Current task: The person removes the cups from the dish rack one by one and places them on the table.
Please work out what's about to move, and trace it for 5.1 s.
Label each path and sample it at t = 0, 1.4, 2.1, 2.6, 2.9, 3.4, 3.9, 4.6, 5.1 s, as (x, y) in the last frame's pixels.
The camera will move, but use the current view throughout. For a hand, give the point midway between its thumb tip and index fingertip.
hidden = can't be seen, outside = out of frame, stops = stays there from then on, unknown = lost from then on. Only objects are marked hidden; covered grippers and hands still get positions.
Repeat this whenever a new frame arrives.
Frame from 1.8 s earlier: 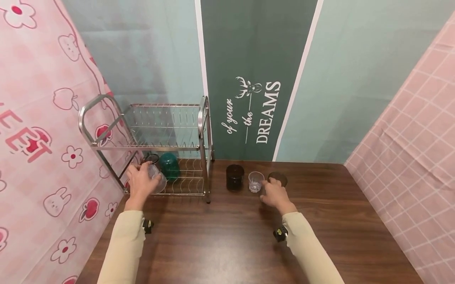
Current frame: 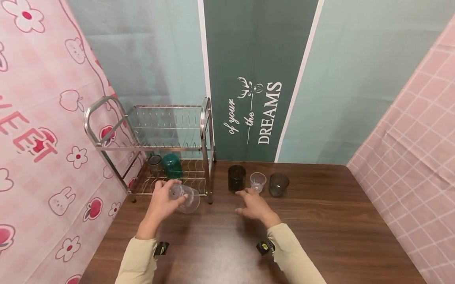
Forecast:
large clear plastic cup: (185, 197) (208, 206) (217, 204) (228, 200) (230, 198) (231, 199) (231, 199) (230, 201) (231, 202)
left hand: (186, 192) (202, 203) (196, 194) (184, 185) (180, 178) (177, 173) (176, 171) stops
right hand: (241, 203) (223, 203) (229, 201) (234, 196) stops

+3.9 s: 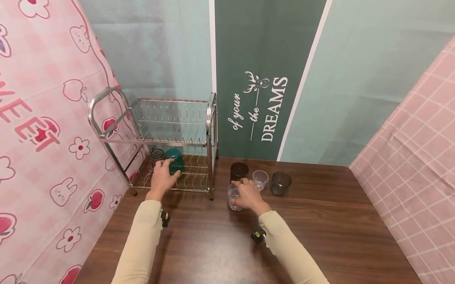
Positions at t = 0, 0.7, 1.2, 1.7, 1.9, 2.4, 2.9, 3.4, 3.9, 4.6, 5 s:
teal plastic cup: (175, 161) (175, 161) (175, 161) (175, 163) (175, 163) (176, 161) (176, 163) (177, 164) (179, 171) (187, 183) (196, 192)
left hand: (179, 166) (178, 166) (177, 164) (177, 159) (178, 158) (178, 156) (177, 156) (177, 157) (177, 165) (180, 177) (189, 185)
right hand: (236, 193) (237, 195) (236, 194) (230, 189) (229, 189) (224, 195) (221, 199) (219, 200) (219, 196) (223, 197) (224, 198)

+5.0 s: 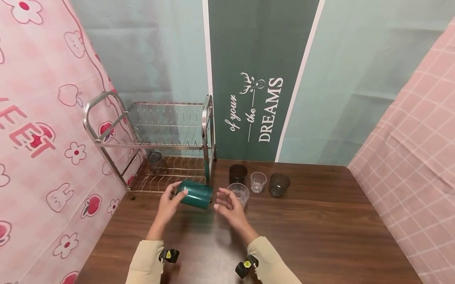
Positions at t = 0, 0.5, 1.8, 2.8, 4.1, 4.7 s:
teal plastic cup: (194, 194) (198, 197) (208, 207) (240, 213) (260, 205) (260, 201)
left hand: (187, 188) (190, 194) (184, 186) (170, 173) (166, 163) (165, 158)
right hand: (221, 200) (218, 198) (223, 207) (246, 208) (266, 199) (265, 196)

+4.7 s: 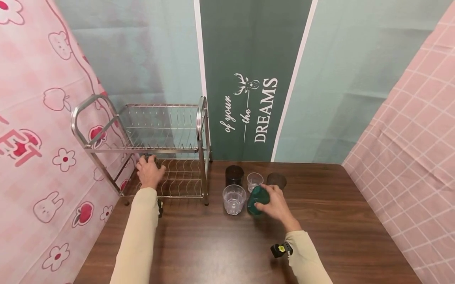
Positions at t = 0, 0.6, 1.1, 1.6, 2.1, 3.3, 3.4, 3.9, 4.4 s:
tall smoky gray cup: (148, 163) (148, 163) (152, 164) (156, 165) (161, 166) (160, 182) (161, 183) (165, 189) (174, 194)
left hand: (160, 161) (159, 161) (155, 163) (157, 163) (162, 165) (162, 178) (163, 179) (167, 184) (175, 188)
right hand: (263, 196) (261, 196) (260, 195) (264, 190) (265, 194) (249, 209) (247, 210) (238, 212) (229, 213)

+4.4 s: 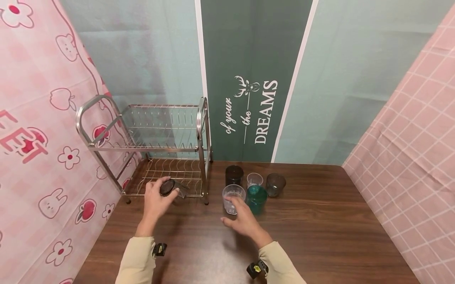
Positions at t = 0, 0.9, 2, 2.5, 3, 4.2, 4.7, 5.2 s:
tall smoky gray cup: (174, 189) (187, 199) (198, 204) (205, 206) (218, 210) (244, 212) (254, 215) (265, 214)
left hand: (175, 185) (181, 196) (191, 203) (191, 203) (204, 208) (225, 210) (233, 211) (240, 213)
right hand: (227, 210) (217, 206) (210, 206) (217, 205) (225, 211) (250, 211) (258, 211) (269, 213)

